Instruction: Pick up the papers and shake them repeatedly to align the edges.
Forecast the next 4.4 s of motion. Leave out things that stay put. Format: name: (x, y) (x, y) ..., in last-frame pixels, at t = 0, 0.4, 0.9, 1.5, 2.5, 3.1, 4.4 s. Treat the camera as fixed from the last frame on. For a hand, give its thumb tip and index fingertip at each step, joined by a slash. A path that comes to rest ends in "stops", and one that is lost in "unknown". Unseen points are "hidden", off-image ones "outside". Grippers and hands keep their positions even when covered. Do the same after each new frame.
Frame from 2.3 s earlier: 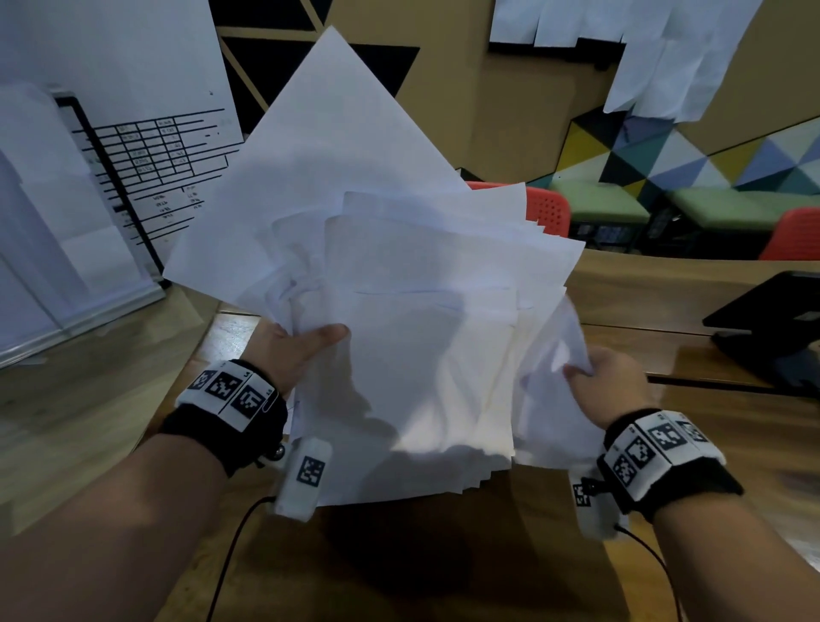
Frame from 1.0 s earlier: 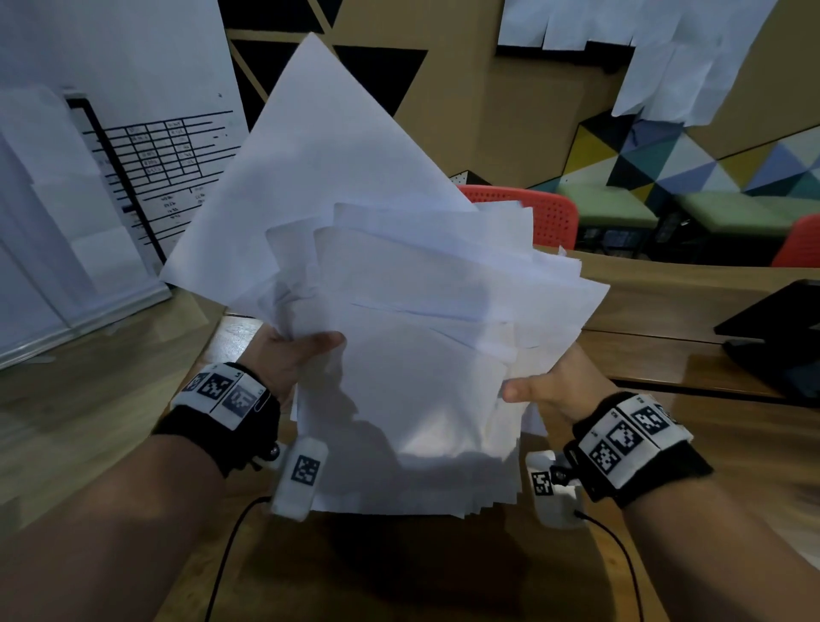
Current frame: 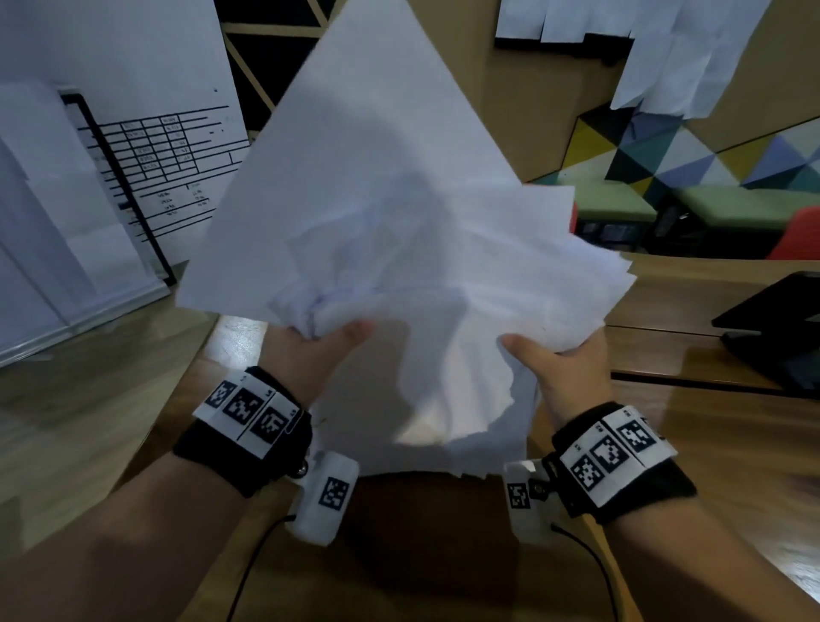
stack of white papers: (416, 282) (413, 282) (425, 283) (428, 298) (422, 306) (463, 253) (463, 322)
left hand: (378, 311)/(349, 326) (344, 257)/(326, 278) (387, 375)/(370, 321) (367, 358)/(362, 349) (365, 346)/(350, 340) (376, 302)/(372, 302) (402, 348)/(380, 315)
right hand: (502, 340)/(531, 298) (498, 360)/(509, 319) (519, 319)/(527, 311) (569, 333)/(566, 335) (509, 350)/(574, 285) (524, 284)/(537, 262) (531, 357)/(548, 293)

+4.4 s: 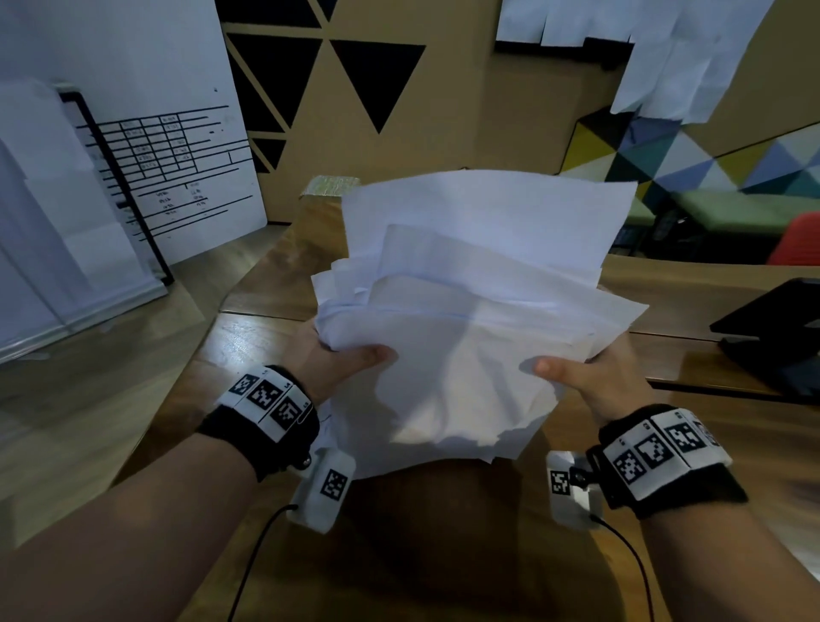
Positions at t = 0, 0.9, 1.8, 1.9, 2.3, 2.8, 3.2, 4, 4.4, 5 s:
stack of white papers: (461, 327) (462, 332) (450, 383) (453, 380) (446, 382) (447, 370) (449, 377) (442, 389) (442, 382) (448, 379)
left hand: (400, 353)/(378, 319) (408, 351)/(379, 312) (369, 258)/(380, 276) (368, 270)/(382, 290) (381, 284)/(381, 283) (374, 266)/(375, 267) (347, 271)/(349, 269) (383, 345)/(381, 308) (385, 304)/(374, 265) (429, 311)/(411, 318)
right hand: (530, 363)/(547, 298) (509, 354)/(529, 321) (553, 310)/(550, 288) (544, 316)/(583, 275) (514, 348)/(526, 322) (525, 311)/(560, 274) (549, 313)/(568, 295) (498, 375)/(510, 316) (511, 336)/(562, 286) (490, 339)/(520, 254)

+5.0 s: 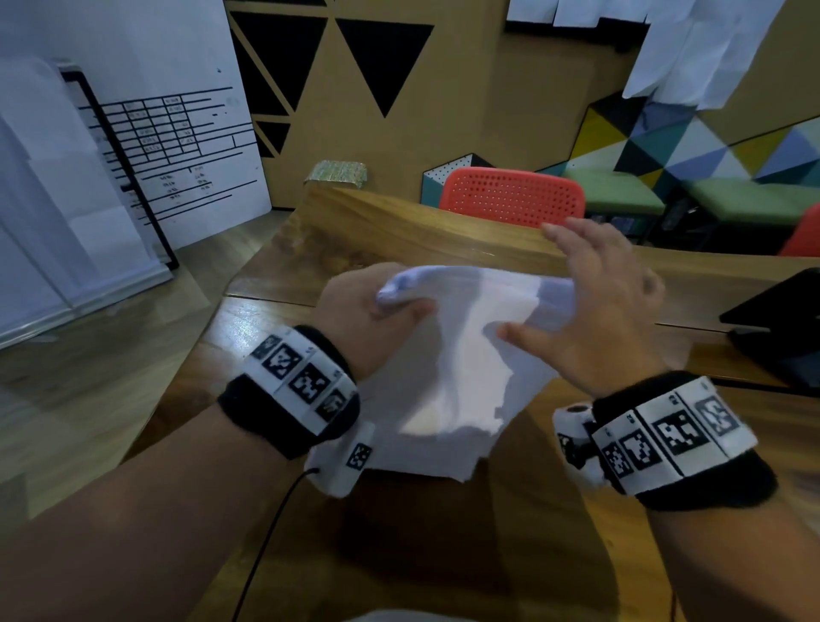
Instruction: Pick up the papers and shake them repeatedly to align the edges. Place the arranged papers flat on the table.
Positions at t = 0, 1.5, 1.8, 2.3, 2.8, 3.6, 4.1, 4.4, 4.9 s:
stack of white papers: (455, 363) (439, 374) (438, 375) (462, 365) (451, 360) (451, 372) (452, 389) stops
left hand: (437, 294)/(418, 301) (352, 334)/(325, 297) (315, 309)/(324, 317) (360, 365)/(316, 290) (372, 386)/(359, 345) (374, 359)/(356, 337) (355, 310)/(355, 307) (372, 317)/(362, 317) (353, 329)/(355, 320)
right hand: (498, 323)/(530, 237) (528, 388)/(533, 364) (528, 384)/(530, 358) (560, 351)/(559, 335) (537, 357)/(542, 334) (533, 372)/(539, 340) (569, 334)/(567, 334) (563, 338)/(573, 340) (552, 344)/(567, 333)

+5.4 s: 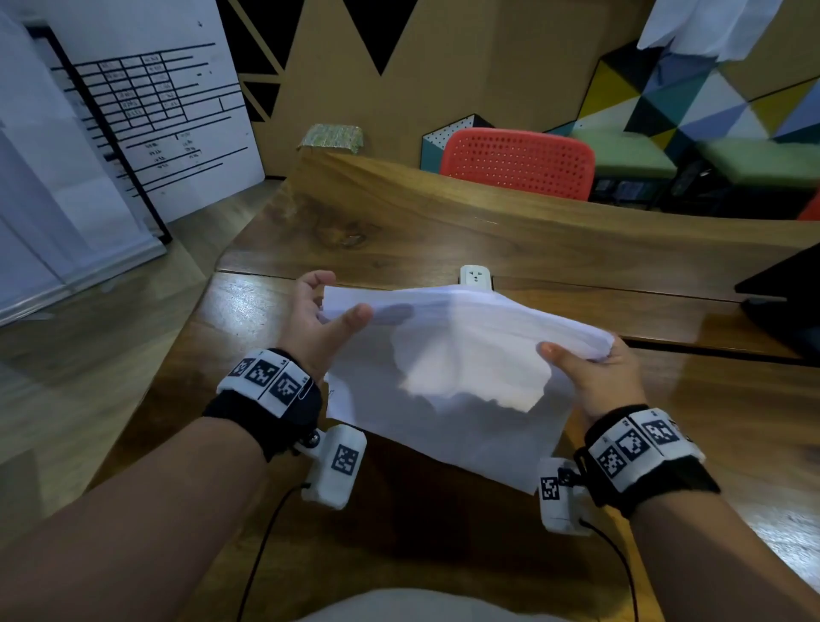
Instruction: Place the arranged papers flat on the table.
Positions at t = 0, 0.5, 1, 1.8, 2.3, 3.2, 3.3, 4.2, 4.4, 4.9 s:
stack of white papers: (455, 380) (455, 360) (449, 358) (446, 362) (445, 360) (444, 354) (443, 362) (453, 339) (460, 331) (455, 361)
left hand: (371, 312)/(342, 274) (372, 345)/(358, 322) (367, 341)/(354, 343) (372, 335)/(346, 301) (334, 307)/(335, 304) (365, 333)/(352, 321) (366, 340)/(353, 320) (391, 307)/(368, 313) (398, 330)/(387, 335) (374, 299)/(383, 292)
right hand: (536, 347)/(562, 325) (548, 311)/(564, 294) (530, 351)/(552, 330) (569, 316)/(569, 320) (569, 299)/(572, 308) (512, 358)/(529, 333) (505, 366)/(523, 339) (568, 316)/(567, 279) (534, 296)/(560, 277) (565, 293)/(558, 265)

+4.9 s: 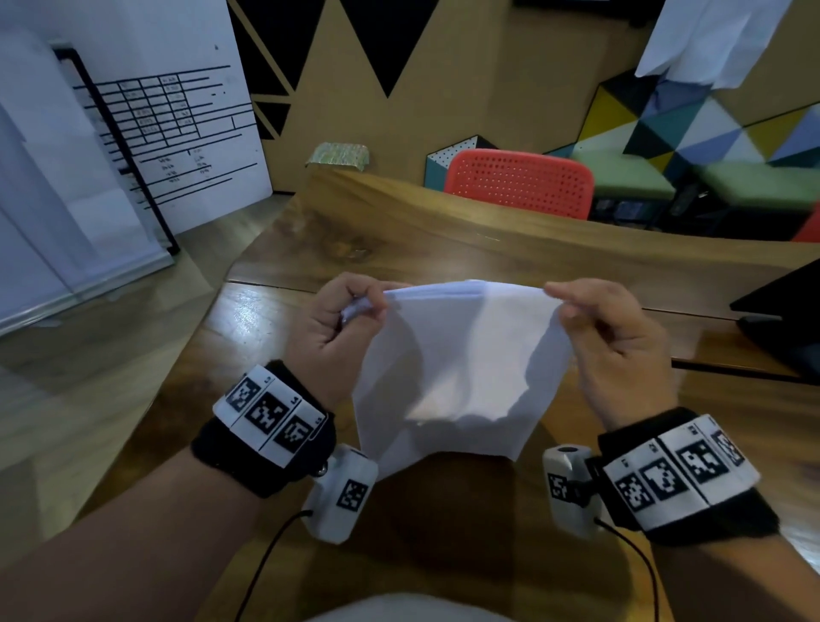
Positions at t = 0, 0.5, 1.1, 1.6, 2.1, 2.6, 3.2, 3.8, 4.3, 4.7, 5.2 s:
stack of white papers: (459, 367) (449, 360) (448, 353) (451, 350) (481, 369) (445, 347) (442, 369) (442, 365) (441, 362) (446, 367) (444, 331)
left hand: (384, 307)/(393, 300) (389, 278)/(390, 265) (395, 302)/(391, 294) (402, 299)/(391, 323) (342, 378)/(333, 362) (362, 336)/(345, 319) (334, 323)/(327, 304) (346, 294)/(327, 292) (369, 338)/(341, 339) (400, 326)/(343, 238) (396, 294)/(389, 296)
right hand: (563, 305)/(555, 278) (536, 295)/(543, 308) (511, 312)/(514, 300) (539, 279)/(584, 245) (574, 286)/(573, 276) (539, 335)/(545, 320) (562, 316)/(544, 331) (558, 301)/(553, 312) (515, 346)/(535, 333) (492, 332)/(506, 324) (534, 311)/(553, 312)

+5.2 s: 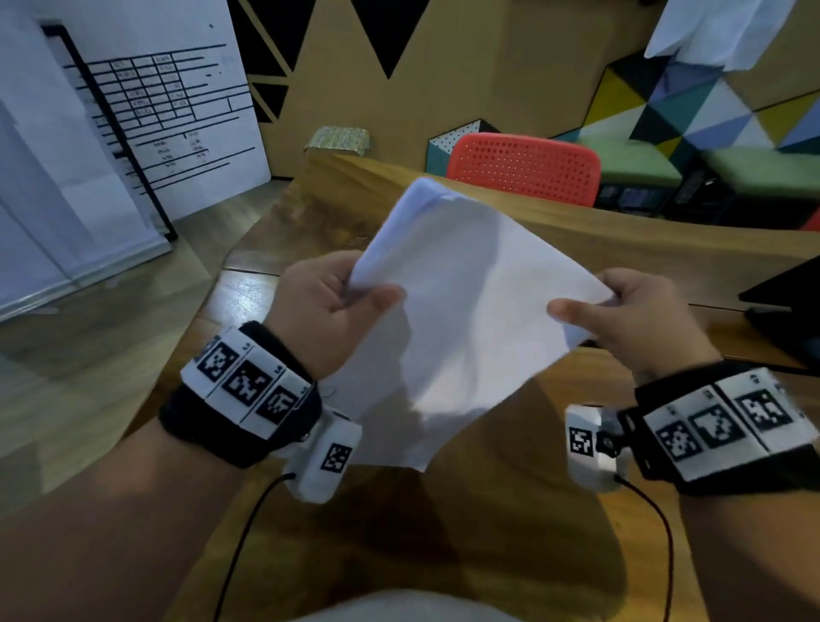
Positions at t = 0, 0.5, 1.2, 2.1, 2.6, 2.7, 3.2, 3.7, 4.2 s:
stack of white papers: (448, 323) (460, 348) (465, 349) (459, 339) (456, 343) (460, 340) (458, 352) (429, 466) (427, 459)
left hand: (400, 284)/(392, 286) (393, 346)/(387, 334) (393, 297)/(401, 280) (414, 280)/(408, 282) (410, 290)/(401, 288) (408, 291)/(401, 288) (419, 345)/(405, 334) (410, 425)/(392, 432) (365, 393)/(343, 388)
right hand: (543, 302)/(562, 304) (522, 326)/(539, 305) (551, 304)/(563, 294) (514, 296)/(548, 289) (510, 310)/(529, 310) (513, 313)/(533, 312) (492, 360)/(510, 336) (479, 441)/(484, 438) (501, 431)/(509, 426)

